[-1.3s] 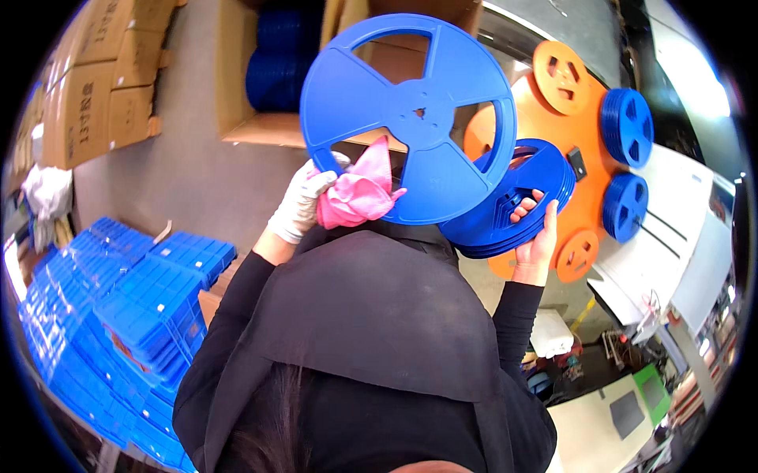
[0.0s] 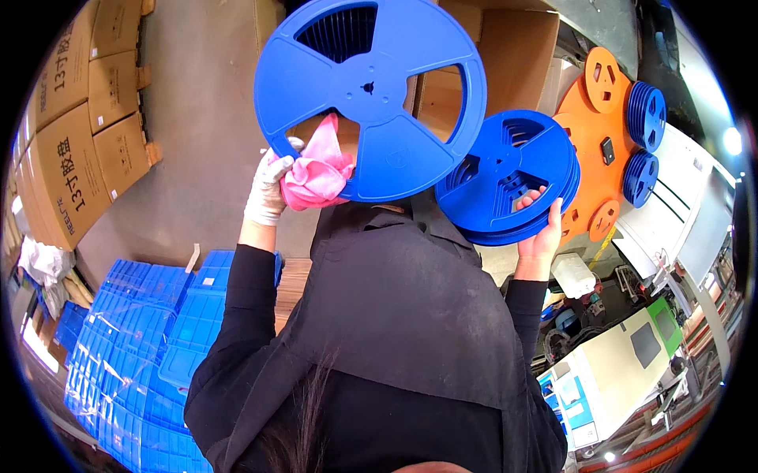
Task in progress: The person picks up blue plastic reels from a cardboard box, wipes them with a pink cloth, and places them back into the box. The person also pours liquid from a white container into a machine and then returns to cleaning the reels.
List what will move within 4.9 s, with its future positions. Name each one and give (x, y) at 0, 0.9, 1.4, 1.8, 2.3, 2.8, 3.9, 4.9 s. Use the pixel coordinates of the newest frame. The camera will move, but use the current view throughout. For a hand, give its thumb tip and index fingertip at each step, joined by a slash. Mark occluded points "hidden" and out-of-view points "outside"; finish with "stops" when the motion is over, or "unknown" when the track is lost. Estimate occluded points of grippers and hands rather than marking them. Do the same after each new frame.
pink cloth: (316, 173) (301, 94) (315, 120) (397, 98) (439, 88) (470, 143) (407, 194) (299, 164)
blue plastic reel: (368, 91) (280, 33) (291, 40) hidden hidden hidden hidden hidden
stack of blue plastic reels: (509, 174) (507, 200) (516, 207) (527, 191) (519, 194) (538, 186) (539, 228) (517, 192)
blue plastic reel: hidden hidden hidden hidden hidden (541, 176) (501, 136) (332, 93)
left hand: (289, 157)/(295, 142) (286, 64)/(277, 63) (298, 100)/(298, 93) (360, 78)/(368, 63) (414, 90)/(416, 56) (424, 187)/(464, 183) (403, 160)/(410, 146) (277, 137)/(282, 127)
right hand: (561, 200)/(543, 188) (552, 232)/(536, 219) (570, 255)/(550, 233) (585, 280)/(574, 257) (587, 282)/(573, 263) (605, 272)/(593, 247) (576, 252)/(560, 230) (569, 226)/(554, 211)

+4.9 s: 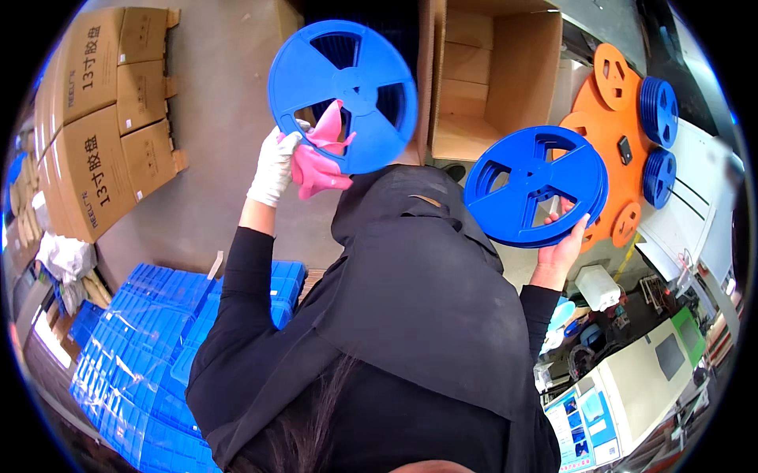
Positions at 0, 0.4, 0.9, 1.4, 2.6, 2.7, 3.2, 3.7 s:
pink cloth: (320, 160) (311, 128) (321, 106) (364, 177) (443, 105) (446, 105) (409, 171) (404, 174)
stack of blue plastic reels: (535, 186) (533, 179) (536, 188) (545, 157) (531, 157) (538, 176) (566, 208) (570, 178)
blue plastic reel: (351, 92) (295, 64) (305, 53) hidden hidden hidden hidden hidden
blue plastic reel: hidden hidden hidden hidden (534, 141) (532, 136) (491, 115) (501, 131)
left hand: (299, 133)/(304, 125) (297, 91)/(296, 94) (307, 81)/(305, 78) (372, 178)/(368, 175) (428, 146)/(450, 140) (427, 146)/(450, 140) (401, 147)/(404, 139) (397, 142)/(405, 138)
right hand: (589, 216)/(573, 202) (585, 212)/(568, 201) (586, 225)/(571, 212) (597, 233)/(585, 226) (610, 220)/(592, 199) (617, 218)/(595, 190) (592, 221)/(576, 214) (605, 208)/(579, 178)

